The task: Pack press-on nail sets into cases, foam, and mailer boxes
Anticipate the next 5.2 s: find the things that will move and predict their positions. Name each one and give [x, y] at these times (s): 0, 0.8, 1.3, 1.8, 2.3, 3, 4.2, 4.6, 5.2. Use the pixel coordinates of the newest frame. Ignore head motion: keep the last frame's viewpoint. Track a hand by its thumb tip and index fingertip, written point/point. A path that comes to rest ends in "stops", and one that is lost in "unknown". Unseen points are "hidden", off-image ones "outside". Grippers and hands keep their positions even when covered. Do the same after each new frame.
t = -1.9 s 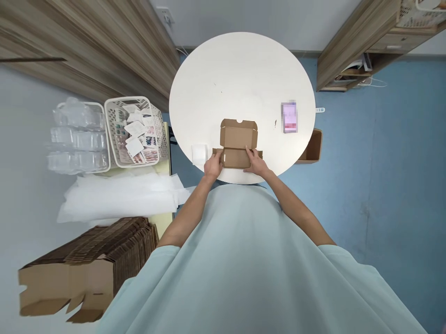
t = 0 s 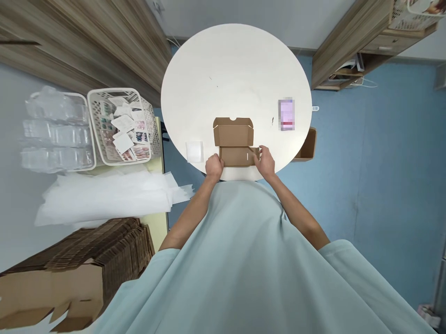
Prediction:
white foam-wrapped packet: [194, 151] [194, 151] [194, 151] [194, 151] [195, 151] [223, 156] [235, 159] stops
left hand: [220, 160]/[221, 160] [221, 161]/[221, 161] [222, 162]/[221, 164] [212, 156]/[210, 158] [199, 157]/[188, 155] [213, 167]/[206, 167] [225, 162]/[229, 155] [225, 159]/[229, 155] [225, 138]/[214, 123]
right hand: [254, 156]/[256, 147] [249, 158]/[249, 159] [250, 157]/[251, 162] [248, 158]/[252, 165] [253, 162]/[254, 169] [234, 167]/[234, 157] [240, 163]/[242, 165] [240, 162]/[242, 164] [249, 135]/[258, 128]

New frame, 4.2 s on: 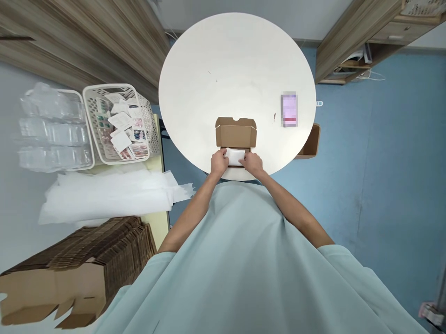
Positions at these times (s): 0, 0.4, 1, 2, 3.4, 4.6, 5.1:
brown cardboard mailer box: [236, 142] [236, 142] [236, 143] [237, 147] [239, 152] [240, 150] [238, 147]
left hand: [225, 159]/[230, 153] [225, 157]/[229, 153] [225, 135]/[214, 119] [223, 160]/[220, 148] [225, 167]/[226, 157] [225, 154]/[224, 146] [225, 149]/[224, 144]
right hand: [241, 161]/[243, 163] [241, 160]/[243, 162] [250, 131]/[259, 124] [255, 159]/[254, 150] [252, 164]/[252, 161] [254, 150]/[253, 144] [253, 145]/[252, 140]

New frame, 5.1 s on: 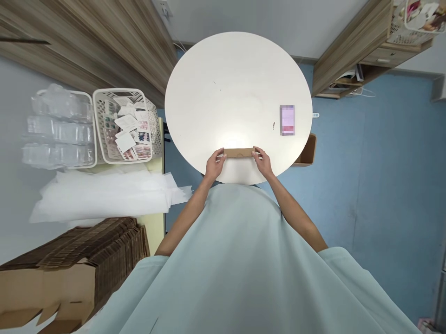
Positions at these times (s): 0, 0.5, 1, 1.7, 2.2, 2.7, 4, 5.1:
brown cardboard mailer box: [238, 153] [237, 155] [242, 170] [274, 181] [310, 186] [335, 160] [294, 140] [294, 140]
left hand: [226, 154]/[224, 149] [225, 158]/[224, 153] [233, 178]/[232, 174] [267, 196]/[260, 185] [307, 197]/[296, 186] [331, 161]/[322, 159] [296, 140]/[296, 140] [384, 143]/[373, 144]
right hand: [253, 151]/[252, 147] [252, 155]/[251, 150] [258, 173]/[256, 170] [296, 194]/[291, 182] [338, 199]/[329, 192] [361, 166]/[354, 167] [293, 144]/[294, 142] [364, 148]/[357, 148]

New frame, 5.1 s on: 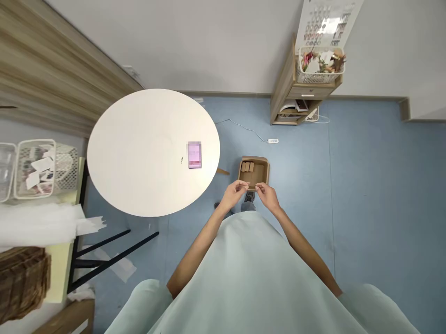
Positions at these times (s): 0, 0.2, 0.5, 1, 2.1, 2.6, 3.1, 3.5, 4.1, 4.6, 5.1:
left hand: [249, 187]/[247, 187] [229, 200]/[228, 200] [163, 241]/[167, 237] [51, 297]/[64, 290] outside [17, 197]/[29, 189] outside outside outside outside outside
right hand: [256, 188]/[254, 187] [244, 195]/[242, 194] [192, 224]/[196, 217] [80, 280]/[101, 265] [15, 221]/[38, 217] outside/[20, 222] outside outside outside outside outside

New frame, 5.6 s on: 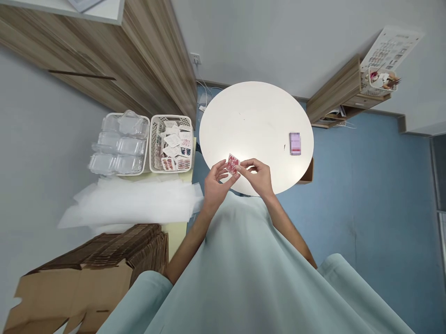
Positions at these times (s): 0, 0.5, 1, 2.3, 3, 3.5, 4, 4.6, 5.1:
card of red-pink press-on nails: [233, 165] [239, 165] [241, 166] [242, 168] [241, 166] [247, 163] [250, 170] [233, 178] [231, 177]
left hand: [240, 173]/[227, 160] [236, 170]/[230, 164] [235, 168]/[234, 168] [243, 173]/[235, 153] [237, 165]/[246, 168] [246, 167]/[240, 160] [249, 171]/[244, 167] [230, 180]/[229, 177] [206, 174]/[208, 169]
right hand: [236, 165]/[239, 166] [245, 159]/[246, 164] [250, 160]/[249, 166] [249, 164]/[248, 156] [250, 160]/[248, 153] [257, 161]/[256, 165] [261, 163]/[259, 167] [237, 175]/[240, 176] [229, 170]/[230, 169]

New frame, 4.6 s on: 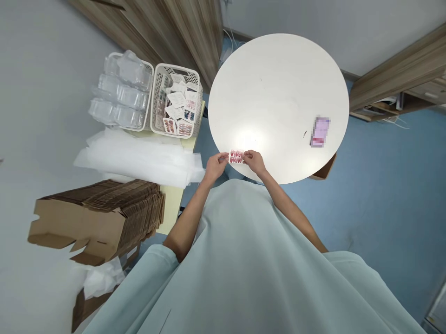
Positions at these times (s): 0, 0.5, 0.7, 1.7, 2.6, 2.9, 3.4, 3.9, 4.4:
clear hinged plastic case: hidden hidden hidden [96, 113] [217, 149] [248, 157] [258, 159] [247, 154] [241, 152]
left hand: [230, 159]/[230, 155] [205, 147]/[209, 142] [180, 137]/[185, 131] [108, 123]/[75, 99] [215, 165]/[211, 126] [249, 173]/[246, 136] [258, 175]/[255, 141] [243, 164]/[242, 133] [233, 138]/[229, 125]
right hand: [239, 155]/[243, 157] [231, 147]/[234, 147] [210, 140]/[217, 140] [148, 130]/[162, 131] [214, 161]/[223, 129] [245, 172]/[250, 139] [257, 172]/[259, 141] [256, 161]/[257, 154] [248, 160]/[247, 162]

